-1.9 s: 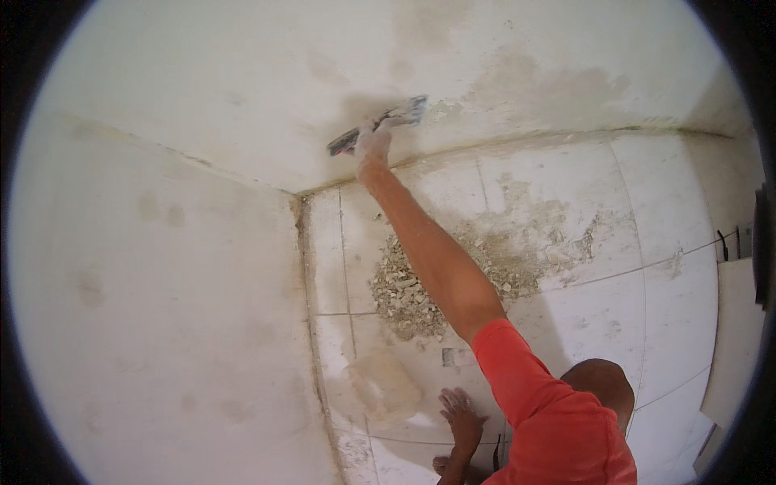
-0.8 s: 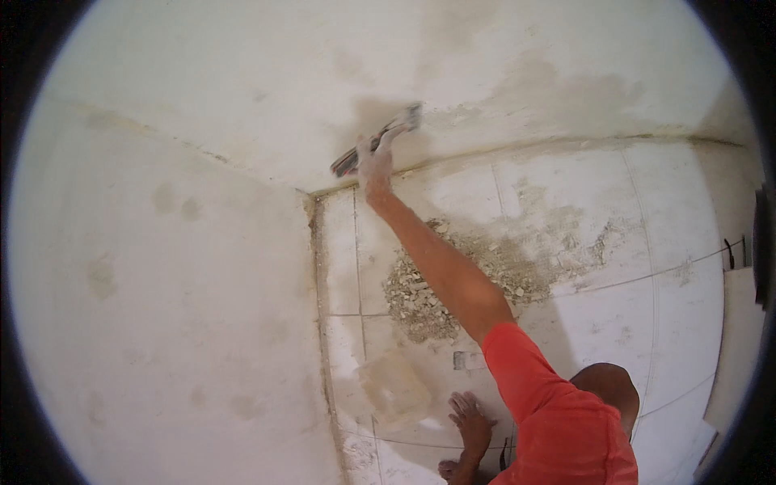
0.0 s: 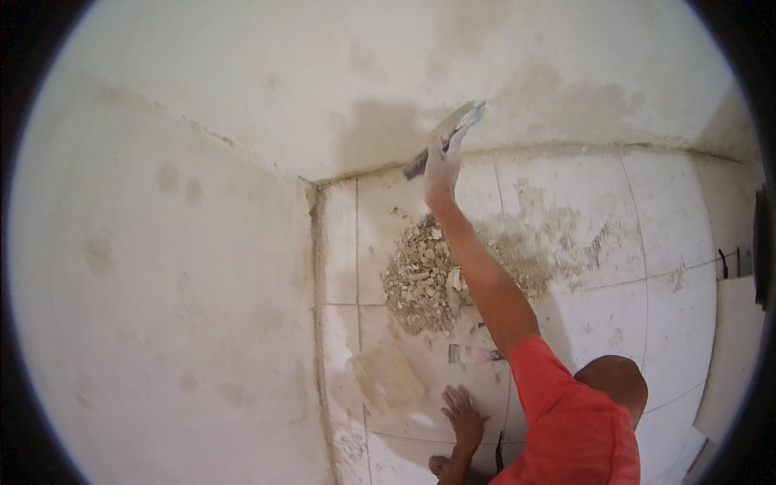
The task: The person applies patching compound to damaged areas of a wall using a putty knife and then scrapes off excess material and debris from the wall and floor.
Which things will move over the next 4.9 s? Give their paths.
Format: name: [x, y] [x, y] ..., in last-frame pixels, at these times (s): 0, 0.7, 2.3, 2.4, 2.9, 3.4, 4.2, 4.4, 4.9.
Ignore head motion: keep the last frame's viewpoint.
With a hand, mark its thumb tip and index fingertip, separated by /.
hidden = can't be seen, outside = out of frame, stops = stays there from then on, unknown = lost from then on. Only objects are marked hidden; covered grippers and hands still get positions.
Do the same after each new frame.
wide putty knife with grey and orange handle: [447, 138] [436, 130] [436, 395] [435, 390] [434, 379] [433, 390] [444, 388] stops
narrow putty knife with black handle: [483, 354] [483, 354] [487, 353] [501, 347] [453, 427] [465, 414] [472, 398] [471, 399] [476, 392]
right hand: [426, 140]/[456, 126] [430, 120]/[438, 116] [498, 348]/[496, 335] [502, 355]/[506, 346] [452, 405]/[452, 420] [459, 395]/[464, 409] [468, 379]/[469, 393] [466, 377]/[467, 394] [467, 373]/[470, 386]

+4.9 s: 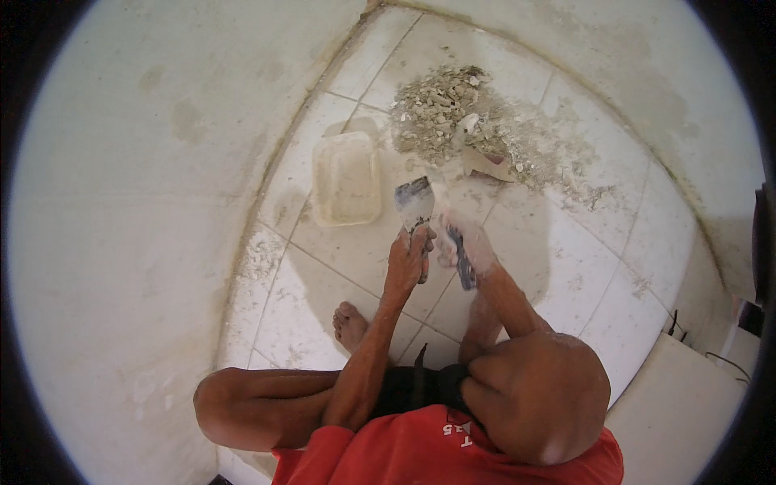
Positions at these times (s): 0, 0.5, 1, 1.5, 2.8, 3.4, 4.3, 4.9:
wide putty knife with grey and orange handle: [417, 218] [428, 214] [421, 214] [430, 212] [436, 273] stops
narrow putty knife with black handle: [452, 230] [458, 211] [491, 233] [483, 209] [491, 250] [449, 230] [425, 236] [429, 207]
translucent rectangular plastic tub: [347, 178] [347, 178] [347, 178] [347, 178] [345, 175] [365, 192] [351, 209] [386, 181]
left hand: [419, 225]/[426, 237] [430, 222]/[436, 235] [426, 218]/[416, 212] [429, 222]/[429, 223] [321, 208]/[324, 216] [322, 176]/[323, 169] [362, 175]/[360, 162] [355, 208]/[341, 178]
right hand: [446, 212]/[441, 229] [457, 226]/[452, 191] [491, 223]/[480, 228] [482, 199]/[473, 209] [488, 250]/[486, 251] [457, 246]/[449, 222] [440, 249]/[434, 232] [439, 221]/[433, 206]

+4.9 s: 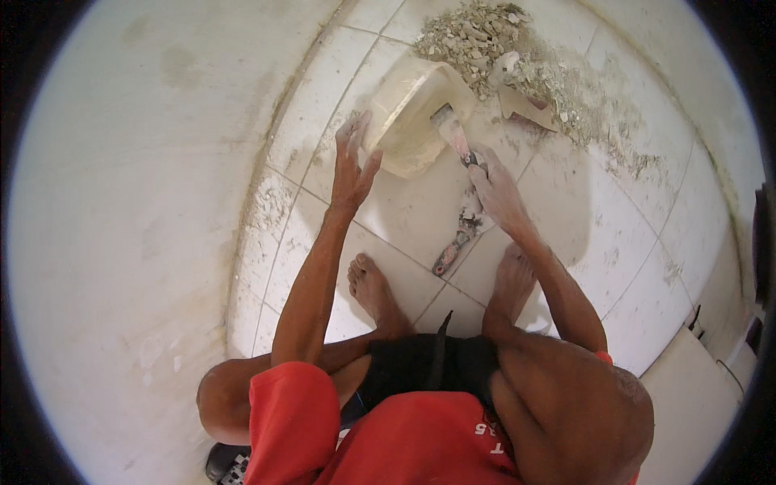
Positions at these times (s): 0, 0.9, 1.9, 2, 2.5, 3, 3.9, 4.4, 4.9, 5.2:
narrow putty knife with black handle: [464, 150] [452, 145] [399, 191] [399, 189] [417, 169] [420, 170] [438, 133] [410, 174] [399, 181] [401, 183]
translucent rectangular plastic tub: [416, 116] [422, 111] [418, 129] [415, 127] [393, 125] [408, 134] [392, 103] [397, 121] [393, 128] [390, 132]
left hand: [378, 147]/[361, 113] [398, 156]/[368, 109] [378, 175]/[348, 139] [373, 176]/[347, 141] [340, 167]/[354, 151] [344, 127]/[361, 126] [364, 139]/[326, 95] [375, 160]/[331, 111] [367, 170]/[322, 124] [365, 175]/[324, 128]
right hand: [475, 167]/[468, 149] [461, 174]/[453, 142] [411, 198]/[393, 187] [409, 199]/[391, 188] [431, 183]/[421, 174] [434, 189]/[433, 177] [449, 167]/[445, 133] [412, 184]/[413, 171] [408, 194]/[395, 177] [410, 195]/[396, 181]

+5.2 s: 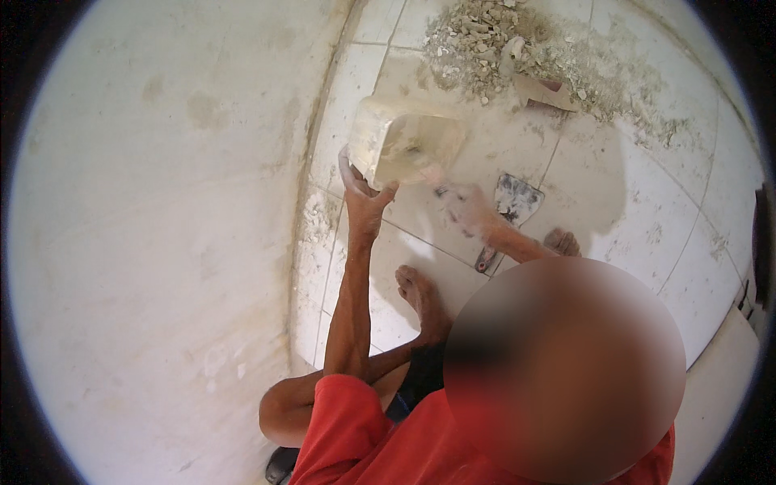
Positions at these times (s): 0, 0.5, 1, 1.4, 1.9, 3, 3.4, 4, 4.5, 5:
narrow putty knife with black handle: [435, 184] [414, 185] [431, 188] [464, 171] [488, 130] [484, 147] [465, 175] [452, 167] [444, 183] [402, 168]
translucent rectangular plastic tub: [407, 142] [406, 144] [422, 137] [430, 132] [431, 122] [442, 114] [441, 114] [392, 128] [394, 120] [394, 120]
left hand: [398, 182]/[353, 143] [397, 187]/[353, 150] [420, 191]/[386, 155] [417, 169]/[387, 114] [420, 139]/[386, 110] [427, 132]/[396, 109] [416, 128]/[390, 112] [365, 155]/[351, 153] [435, 176]/[443, 186] [402, 167]/[410, 169]
right hand: [445, 194]/[431, 182] [433, 193]/[414, 184] [448, 200]/[441, 192] [476, 183]/[472, 173] [504, 166]/[494, 128] [496, 181]/[484, 145] [475, 190]/[467, 174] [471, 181]/[457, 164] [472, 203]/[471, 192] [507, 234]/[511, 210]

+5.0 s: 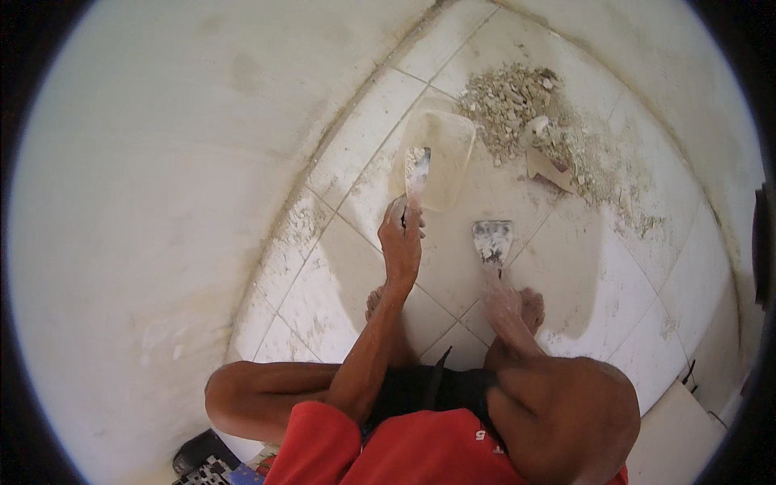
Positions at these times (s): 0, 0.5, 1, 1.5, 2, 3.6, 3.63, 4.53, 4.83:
wide putty knife with grey and orange handle: [493, 261] [482, 172] [483, 183] [471, 191] [459, 190] [467, 187] [467, 187] [626, 216] [672, 244]
narrow putty knife with black handle: [411, 200] [412, 193] [412, 196] [402, 204] [396, 201] [404, 203] [404, 203] [366, 190] [377, 186]
left hand: [413, 199]/[416, 204] [418, 195]/[425, 212] [412, 196]/[420, 209] [406, 202]/[410, 209] [393, 208]/[389, 201] [408, 203]/[413, 212] [406, 203]/[411, 212] [371, 194]/[367, 183] [375, 198]/[370, 184]
right hand: [481, 286]/[490, 266] [506, 207]/[489, 169] [516, 217]/[487, 183] [486, 201]/[475, 205] [468, 203]/[460, 199] [479, 205]/[470, 191] [479, 206]/[470, 198] [622, 224]/[595, 225] [670, 248]/[657, 242]

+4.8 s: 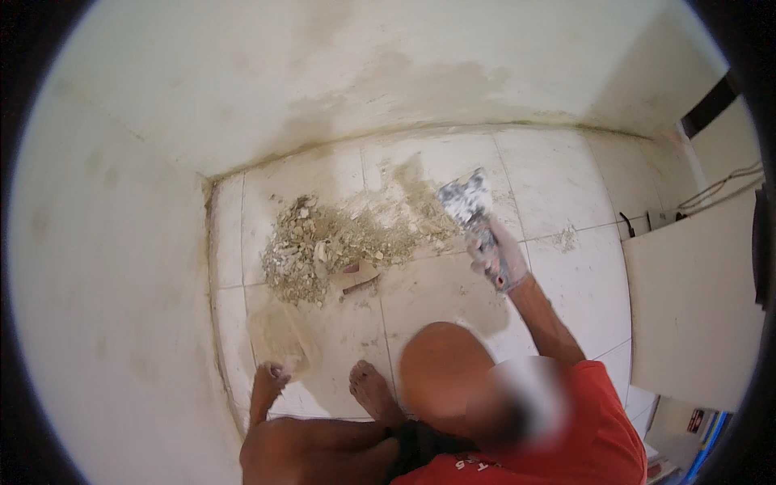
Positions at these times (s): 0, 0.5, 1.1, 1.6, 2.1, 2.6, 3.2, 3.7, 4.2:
wide putty knife with grey and orange handle: [477, 221] [529, 168] [528, 133] [500, 131] [503, 134] [525, 147] [538, 149] [520, 155] [478, 176]
narrow putty knife with black handle: [280, 370] [274, 373] hidden hidden hidden hidden hidden [253, 318] [416, 195]
left hand: [286, 379]/[275, 372] [278, 385]/[267, 377] [268, 389]/[260, 389] [270, 381]/[263, 380] [269, 380]/[263, 379] [269, 383]/[263, 381] [267, 383]/[262, 381] [256, 325]/[252, 331] [418, 193]/[410, 199]
right hand: [487, 214]/[471, 226] [532, 163]/[518, 168] [529, 126]/[521, 133] [503, 125]/[495, 129] [507, 132]/[498, 136] [534, 146]/[522, 149] [550, 149]/[535, 144] [541, 149]/[511, 161] [500, 189]/[470, 169]

